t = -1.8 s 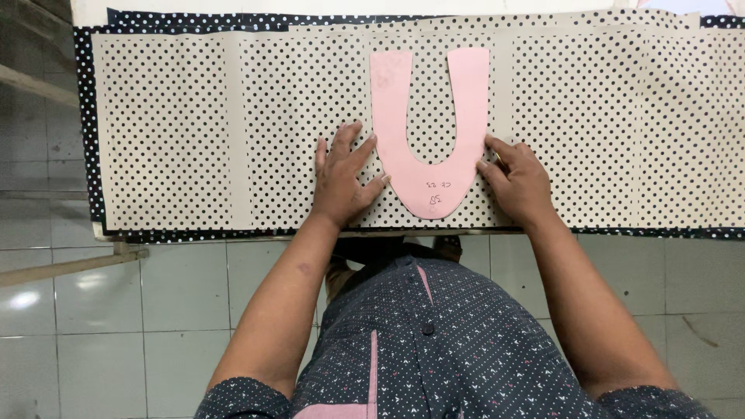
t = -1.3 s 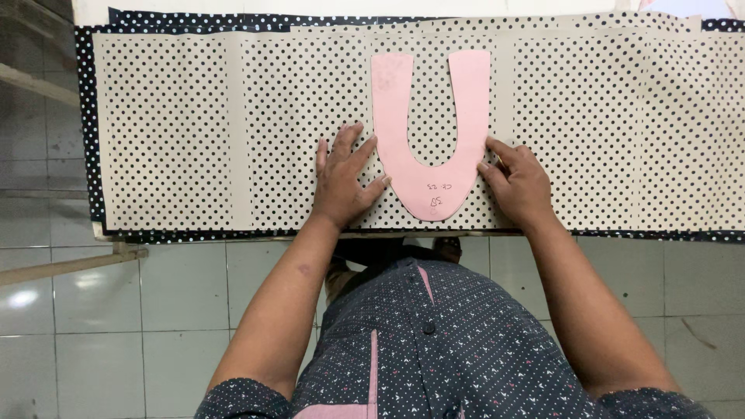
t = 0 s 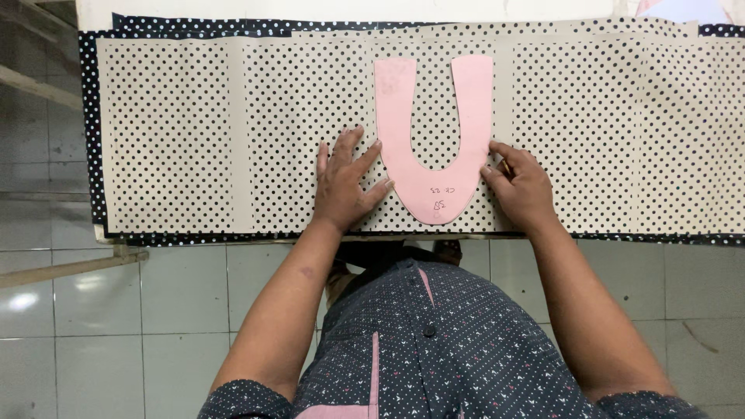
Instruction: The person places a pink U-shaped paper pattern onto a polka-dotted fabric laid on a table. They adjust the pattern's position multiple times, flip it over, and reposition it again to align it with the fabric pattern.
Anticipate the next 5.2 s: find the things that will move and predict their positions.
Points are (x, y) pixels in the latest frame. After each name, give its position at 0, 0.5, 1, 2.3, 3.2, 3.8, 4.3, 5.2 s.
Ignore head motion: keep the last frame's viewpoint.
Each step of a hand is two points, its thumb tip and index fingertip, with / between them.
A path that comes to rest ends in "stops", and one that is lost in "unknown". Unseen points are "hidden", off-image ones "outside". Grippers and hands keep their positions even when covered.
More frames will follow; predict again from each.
small yellow marking pen: (508, 168) hidden hidden (503, 168) (505, 169) (503, 168) (503, 167) (494, 160)
left hand: (391, 184)/(378, 145) (396, 187)/(375, 142) (396, 193)/(377, 147) (396, 190)/(375, 145) (397, 191)/(378, 146) (397, 190)/(375, 146) (399, 190)/(377, 146) (404, 189)/(404, 177)

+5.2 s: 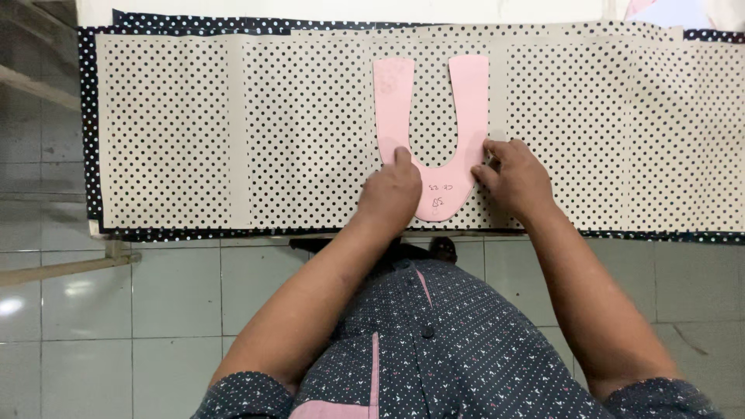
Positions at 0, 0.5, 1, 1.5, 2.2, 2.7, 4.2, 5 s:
pink U-shaped paper pattern: (433, 182) (439, 176) (446, 175) (453, 185) (443, 183) stops
small yellow marking pen: (492, 159) (401, 147) (402, 169) (392, 139) (383, 57) (384, 51) (432, 80) (453, 160)
left hand: (404, 189)/(403, 177) (430, 205)/(426, 185) (442, 202)/(441, 187) (438, 181)/(432, 177) (410, 192)/(399, 104) (410, 192)/(395, 98) (410, 186)/(406, 93) (416, 185)/(401, 91)
right hand: (477, 168)/(487, 146) (399, 151)/(401, 146) (397, 178)/(399, 173) (390, 144)/(391, 145) (377, 60)/(380, 56) (379, 52)/(380, 48) (424, 83)/(426, 81) (446, 161)/(449, 158)

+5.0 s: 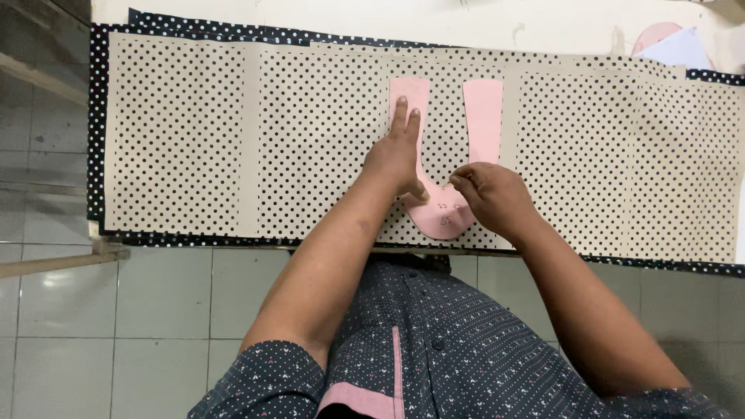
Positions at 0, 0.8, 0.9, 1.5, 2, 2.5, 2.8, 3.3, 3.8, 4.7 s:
small yellow marking pen: (459, 179) (481, 160) (481, 152) (480, 104) (475, 78) (512, 73) (515, 78) (514, 120) (505, 190) (445, 240)
left hand: (421, 201)/(411, 108) (414, 197)/(406, 135) (413, 198)/(408, 139) (438, 176)/(472, 139) (432, 173)/(471, 142) (426, 177)/(470, 143) (425, 177)/(470, 140) (443, 193)/(470, 143) (450, 204)/(469, 141) (451, 208)/(437, 131)
right hand: (451, 180)/(454, 176) (475, 161)/(477, 159) (476, 155)/(478, 155) (472, 106)/(475, 106) (469, 78)/(471, 76) (504, 75)/(506, 73) (510, 77)/(512, 78) (511, 123)/(510, 122) (498, 195)/(500, 192) (444, 248)/(441, 242)

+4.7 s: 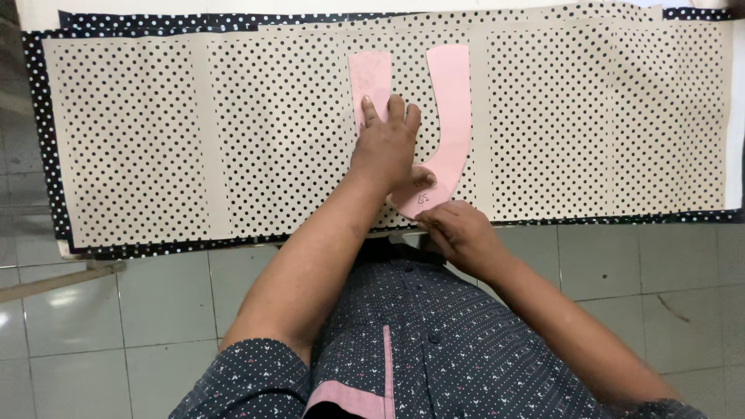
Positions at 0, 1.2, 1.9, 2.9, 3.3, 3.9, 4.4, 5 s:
pink U-shaped paper pattern: (427, 186) (427, 186) (427, 186) (505, 145) (641, 33) (581, 99) (544, 74) (534, 80)
small yellow marking pen: (426, 218) (445, 152) (369, 137) hidden hidden hidden hidden (594, 131)
left hand: (431, 184)/(407, 105) (401, 165)/(396, 154) (426, 174)/(425, 139) (382, 184)/(376, 156) (368, 186)/(365, 161) (369, 187)/(363, 163) (473, 171)/(470, 134) (462, 169)/(459, 134)
right hand: (426, 226)/(422, 220) (435, 157)/(436, 150) (366, 142)/(368, 141) (566, 105)/(567, 96) (706, 121)/(691, 114) (629, 148)/(633, 137) (580, 123)/(585, 106) (579, 159)/(574, 114)

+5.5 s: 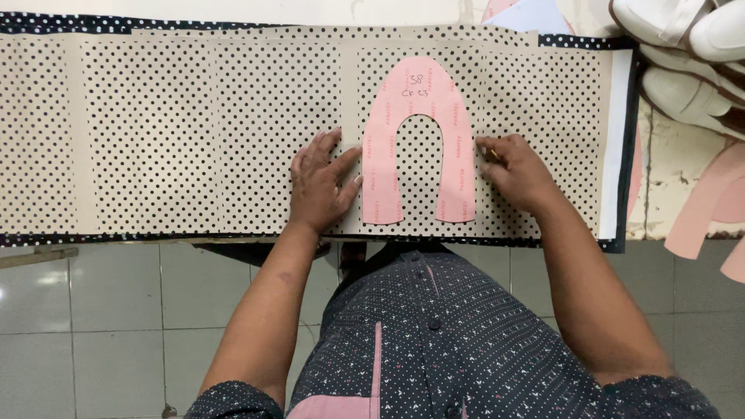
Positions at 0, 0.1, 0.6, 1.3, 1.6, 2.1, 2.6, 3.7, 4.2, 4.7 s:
right hand: (484, 167)/(478, 140) (488, 168)/(482, 147) (472, 189)/(475, 149) (471, 177)/(474, 141) (471, 176)/(474, 140) (470, 176)/(473, 141) (470, 183)/(473, 146) (473, 184)/(473, 148) (475, 183)/(475, 147) (482, 179)/(477, 145)

